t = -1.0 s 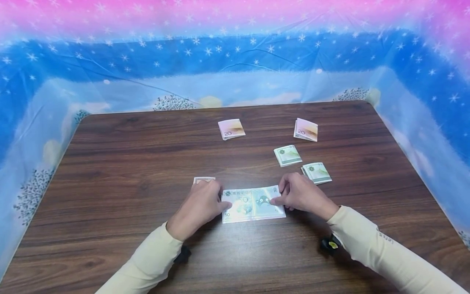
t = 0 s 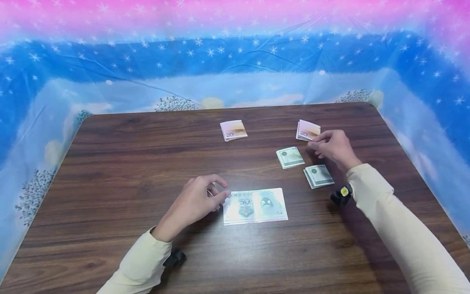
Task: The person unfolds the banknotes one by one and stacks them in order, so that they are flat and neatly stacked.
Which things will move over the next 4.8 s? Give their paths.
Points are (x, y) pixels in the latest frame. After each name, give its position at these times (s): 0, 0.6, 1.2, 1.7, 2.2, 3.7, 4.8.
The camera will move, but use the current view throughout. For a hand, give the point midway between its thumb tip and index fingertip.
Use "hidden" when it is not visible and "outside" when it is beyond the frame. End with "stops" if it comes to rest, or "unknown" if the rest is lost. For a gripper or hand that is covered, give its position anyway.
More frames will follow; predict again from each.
pink 20 banknote: (308, 130) (308, 131) (308, 133) (307, 135) (309, 137) (263, 169) (250, 180)
left hand: (225, 188) (225, 188) (226, 189) (226, 189) (226, 189) (233, 179) (236, 174)
right hand: (303, 144) (310, 132) (308, 132) (308, 134) (312, 132) (268, 159) (249, 176)

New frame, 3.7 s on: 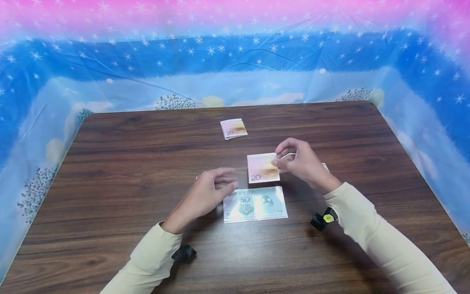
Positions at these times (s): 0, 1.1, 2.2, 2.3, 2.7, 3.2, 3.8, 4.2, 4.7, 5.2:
pink 20 banknote: (263, 167) (250, 178) (243, 177) (244, 177) (246, 180) (249, 179) (250, 178) (251, 179) (253, 187) (255, 197)
left hand: (233, 177) (237, 172) (240, 175) (240, 175) (233, 173) (225, 173) (222, 174) (223, 176) (225, 184) (227, 193)
right hand: (268, 158) (250, 174) (237, 182) (238, 182) (249, 177) (259, 174) (263, 175) (265, 176) (271, 186) (271, 194)

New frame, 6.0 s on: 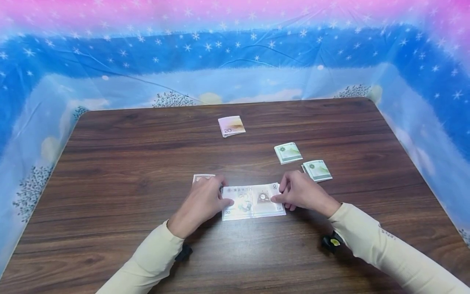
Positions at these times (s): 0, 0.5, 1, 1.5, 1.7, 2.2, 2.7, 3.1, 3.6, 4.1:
right hand: (272, 194) (268, 190) (251, 154) (240, 136) (238, 132) (233, 131) (231, 133) (230, 135) (232, 134) (244, 129)

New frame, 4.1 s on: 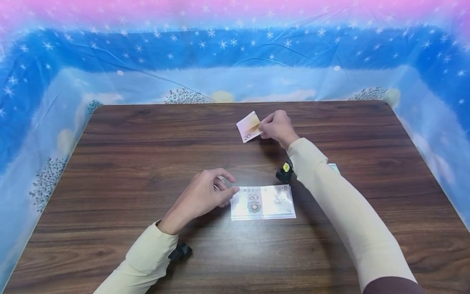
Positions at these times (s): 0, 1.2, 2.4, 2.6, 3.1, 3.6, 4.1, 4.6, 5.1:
pink 20 banknote: (250, 127) (258, 161) (251, 170) (250, 171) (251, 174) (253, 178) (259, 177) (262, 181) (265, 189)
left hand: (232, 184) (238, 170) (242, 168) (245, 169) (246, 172) (243, 172) (236, 171) (233, 175) (233, 187)
right hand: (255, 129) (266, 164) (252, 176) (249, 176) (245, 179) (253, 180) (268, 175) (278, 180) (282, 187)

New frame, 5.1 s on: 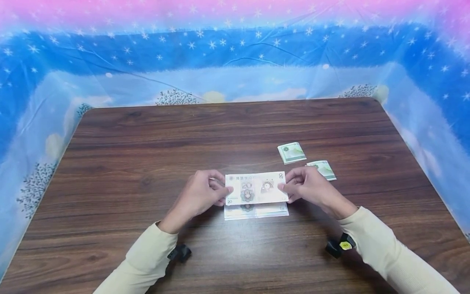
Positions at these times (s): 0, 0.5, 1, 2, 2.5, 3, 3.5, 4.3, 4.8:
pink 20 banknote: (256, 188) (256, 198) (256, 201) stops
green 2 banknote: (323, 169) (323, 169) (323, 169) (321, 172) (320, 173) (319, 174) (308, 171) (262, 182) (253, 182)
left hand: (226, 186) (226, 194) (226, 194) (226, 184) (225, 185) (224, 184) (228, 183) (241, 179) (240, 178)
right hand: (274, 185) (274, 195) (275, 194) (316, 165) (314, 167) (318, 165) (310, 163) (268, 173) (258, 177)

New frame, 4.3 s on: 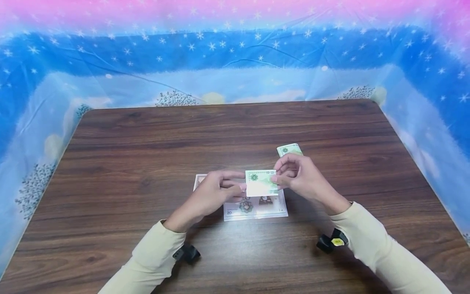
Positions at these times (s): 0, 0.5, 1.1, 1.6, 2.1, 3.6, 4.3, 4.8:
green 2 banknote: (261, 183) (253, 182) (249, 181) (251, 186) (254, 187) (255, 200) stops
left hand: (241, 180) (240, 179) (245, 179) (244, 179) (232, 180) (229, 192) (231, 186) (229, 187)
right hand: (268, 174) (257, 178) (245, 185) (246, 186) (271, 187) (270, 192) (287, 163) (289, 155)

